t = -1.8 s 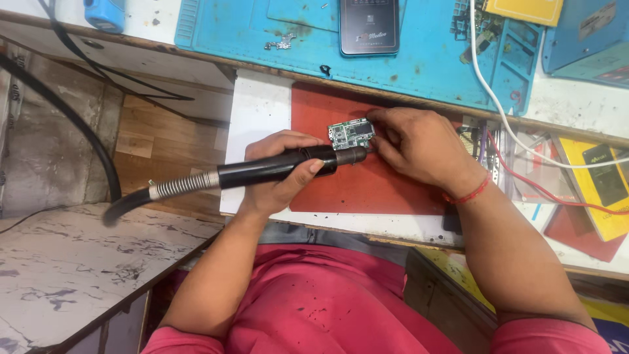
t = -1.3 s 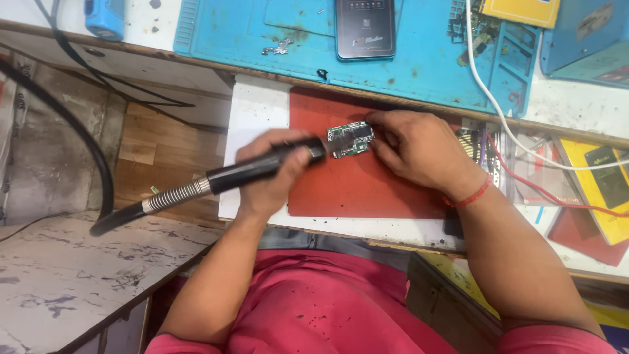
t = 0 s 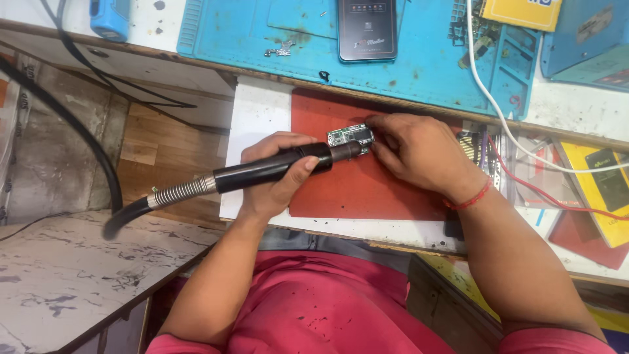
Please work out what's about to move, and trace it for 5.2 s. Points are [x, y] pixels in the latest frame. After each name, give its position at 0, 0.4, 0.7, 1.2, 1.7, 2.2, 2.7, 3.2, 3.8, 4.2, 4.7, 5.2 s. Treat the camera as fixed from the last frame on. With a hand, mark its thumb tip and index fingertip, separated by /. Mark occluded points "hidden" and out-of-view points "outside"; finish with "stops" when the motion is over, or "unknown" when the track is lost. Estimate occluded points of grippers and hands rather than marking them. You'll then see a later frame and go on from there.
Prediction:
black hot air gun with hose: [263, 170] [261, 168] [265, 172] [262, 170] [259, 166] [251, 159] [255, 159] [254, 168] [254, 166] [259, 173] [262, 173] [258, 165]
left hand: [318, 158]/[313, 142] [308, 149]/[305, 136] [317, 163]/[311, 142] [311, 157]/[306, 140] [307, 148]/[302, 133] [296, 138]/[291, 126] [302, 140]/[296, 128] [304, 150]/[300, 136] [301, 146]/[297, 136] [312, 160]/[309, 148] [312, 163]/[310, 149] [310, 150]/[300, 133]

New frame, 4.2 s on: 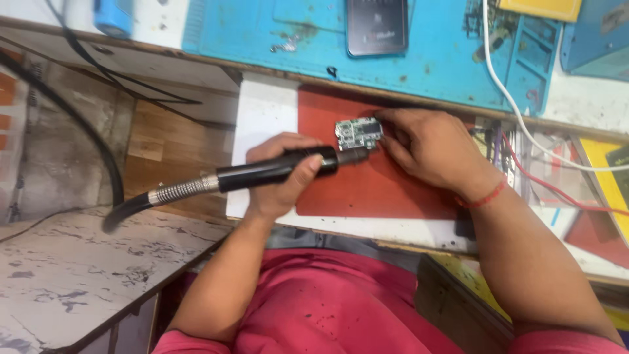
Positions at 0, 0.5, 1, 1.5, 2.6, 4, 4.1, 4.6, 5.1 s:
left hand: [321, 158]/[318, 146] [321, 161]/[319, 147] [318, 148]/[308, 131] [311, 146]/[305, 131] [322, 156]/[318, 139] [330, 163]/[323, 144] [308, 139]/[301, 126] [318, 148]/[311, 132] [321, 158]/[316, 140]

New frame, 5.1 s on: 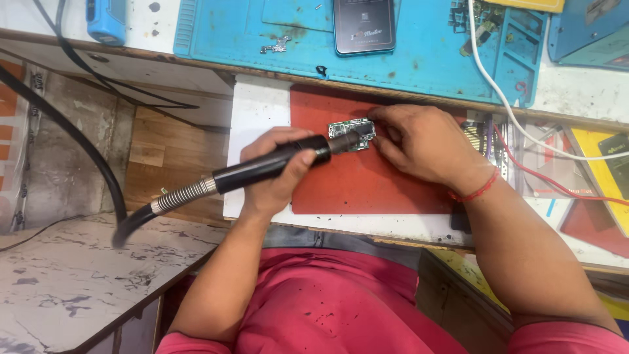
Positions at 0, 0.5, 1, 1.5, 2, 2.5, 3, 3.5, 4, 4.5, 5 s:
left hand: [314, 154]/[309, 137] [313, 153]/[307, 138] [295, 137]/[290, 127] [296, 139]/[294, 128] [304, 142]/[300, 132] [317, 150]/[312, 136] [307, 146]/[306, 134] [307, 150]/[305, 137] [315, 156]/[309, 140] [317, 153]/[308, 135] [308, 148]/[303, 133]

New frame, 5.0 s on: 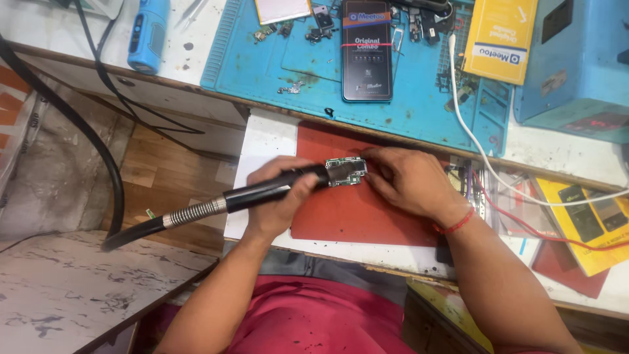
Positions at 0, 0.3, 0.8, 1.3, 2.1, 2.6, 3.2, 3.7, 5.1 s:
black hot air gun with hose: [267, 191] [264, 183] [268, 188] [266, 188] [257, 186] [260, 186] [253, 188] [254, 192] [254, 195]
left hand: [313, 179]/[308, 166] [305, 167]/[300, 158] [314, 178]/[312, 168] [311, 175]/[310, 169] [298, 168]/[299, 164] [303, 169]/[301, 162] [299, 173]/[298, 165] [298, 175]/[297, 166] [297, 178]/[297, 171]

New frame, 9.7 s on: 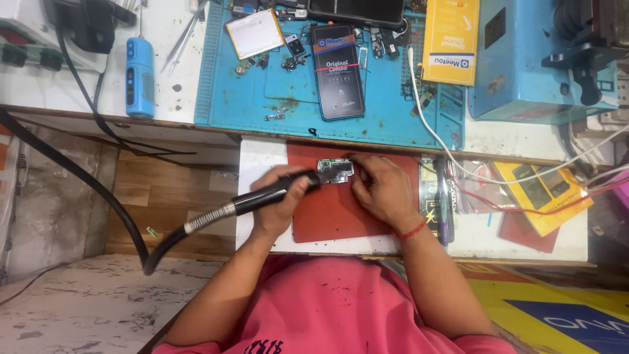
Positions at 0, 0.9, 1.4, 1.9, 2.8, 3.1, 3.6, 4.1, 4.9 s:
left hand: [306, 180]/[302, 172] [301, 176]/[297, 167] [304, 179]/[302, 172] [303, 181]/[301, 173] [304, 181]/[302, 173] [298, 178]/[296, 170] [296, 173]/[293, 164] [293, 172]/[288, 164] [296, 175]/[294, 165]

